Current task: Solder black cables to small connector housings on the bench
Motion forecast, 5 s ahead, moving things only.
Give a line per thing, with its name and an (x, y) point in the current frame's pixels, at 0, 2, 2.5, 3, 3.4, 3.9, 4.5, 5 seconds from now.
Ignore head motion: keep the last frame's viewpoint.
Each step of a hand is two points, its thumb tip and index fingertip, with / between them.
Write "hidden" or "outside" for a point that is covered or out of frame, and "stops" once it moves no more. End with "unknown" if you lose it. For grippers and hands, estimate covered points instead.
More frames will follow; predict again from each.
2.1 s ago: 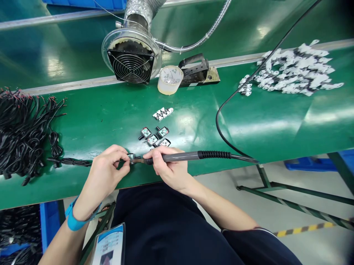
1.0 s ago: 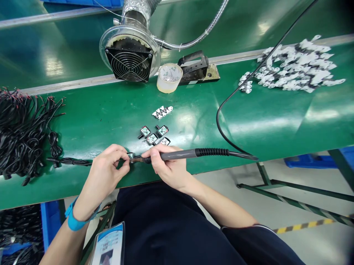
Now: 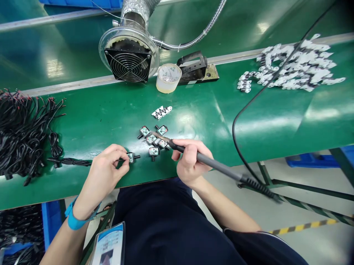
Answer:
connector housing with black cable: (130, 158) hidden hidden outside outside outside outside outside

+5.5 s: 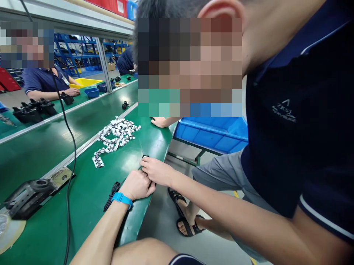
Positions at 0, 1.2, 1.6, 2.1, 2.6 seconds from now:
left hand: (151, 182)/(147, 183) (155, 184)/(149, 190) (155, 183)/(149, 190) stops
right hand: (145, 176)/(150, 176) (161, 138)/(161, 146) (159, 138)/(161, 147) (161, 133)/(158, 140) (161, 133)/(159, 139)

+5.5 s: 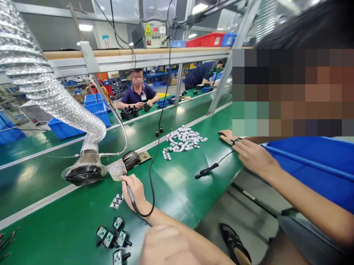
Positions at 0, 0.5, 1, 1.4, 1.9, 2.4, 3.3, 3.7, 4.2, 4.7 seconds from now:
soldering iron: (131, 196) (144, 186) (168, 162) (172, 159) (169, 161) (162, 171) (149, 151) (140, 157) (136, 156) (136, 156)
pair of black plastic housings: (159, 132) (159, 132) (159, 132) (155, 134) (155, 133) (145, 201) (135, 215) (135, 215) (135, 214) (136, 194)
right hand: (126, 184)/(121, 180) (138, 173)/(133, 171) (164, 155)/(160, 150) (167, 157)/(164, 149) (163, 156)/(160, 151) (159, 168)/(155, 164) (150, 139)/(145, 149) (139, 148)/(137, 155) (128, 222)/(133, 201) (130, 196)/(135, 192)

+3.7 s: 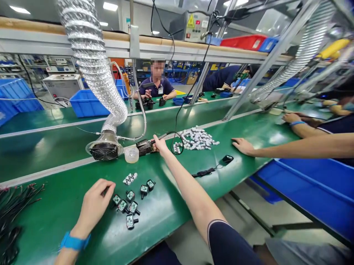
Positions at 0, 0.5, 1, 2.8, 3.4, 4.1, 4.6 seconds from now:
soldering iron: (153, 143) (208, 117) stops
pair of black plastic housings: (147, 188) (146, 188) (148, 173) (227, 153) (340, 92) outside outside
small white circuit board: hidden hidden hidden hidden (270, 115) outside outside
left hand: (114, 186)/(114, 190) (134, 175)/(136, 177) (131, 171)/(132, 172) unknown
right hand: (154, 134)/(151, 140) (138, 194)/(144, 178) (142, 173)/(147, 171) (221, 155)/(216, 156) (322, 80)/(310, 107) (334, 61)/(335, 86) outside

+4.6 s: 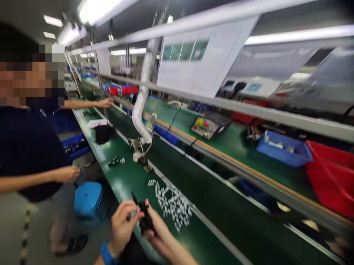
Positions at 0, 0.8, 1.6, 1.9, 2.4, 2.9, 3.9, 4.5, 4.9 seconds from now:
pair of black plastic housings: (145, 218) (146, 223) (147, 238) (148, 241) (148, 241) (148, 251) (148, 240) (146, 237) (144, 230)
small white circuit board: (137, 210) (140, 220) hidden hidden hidden (148, 234) (144, 235) hidden hidden
left hand: (142, 216)/(140, 216) (144, 222)/(141, 220) (144, 238)/(144, 231) (139, 238)/(143, 229) (141, 240)/(144, 231) (142, 242)/(145, 233) (144, 239)/(143, 223) (144, 241)/(146, 232) (124, 228)/(127, 227)
right hand: (143, 196)/(138, 205) (148, 205)/(144, 221) (148, 218)/(146, 234) (149, 219)/(145, 236) (151, 222)/(147, 240) (147, 229)/(145, 245) (150, 220)/(144, 239) (147, 220)/(146, 237) (146, 213)/(140, 229)

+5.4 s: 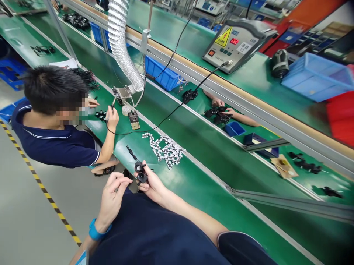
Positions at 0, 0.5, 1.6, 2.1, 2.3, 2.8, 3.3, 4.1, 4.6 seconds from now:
pair of black plastic housings: (141, 172) (138, 169) (138, 161) (138, 161) (138, 160) (142, 161) (146, 163) (165, 175) (174, 179)
small white circuit board: hidden (133, 171) (135, 165) (135, 166) (136, 164) (140, 165) (143, 166) hidden hidden
left hand: (126, 181)/(130, 183) (130, 174)/(133, 166) (134, 170)/(136, 167) (134, 170)/(135, 168) (135, 169)/(137, 167) (138, 171)/(141, 166) (141, 171)/(144, 167) (144, 171)/(144, 168) (153, 172)/(155, 168)
right hand: (143, 159)/(138, 171) (142, 157)/(136, 169) (142, 150)/(137, 162) (143, 150)/(137, 162) (143, 150)/(137, 162) (145, 150)/(142, 162) (149, 152)/(146, 163) (170, 165)/(163, 174) (178, 169)/(172, 179)

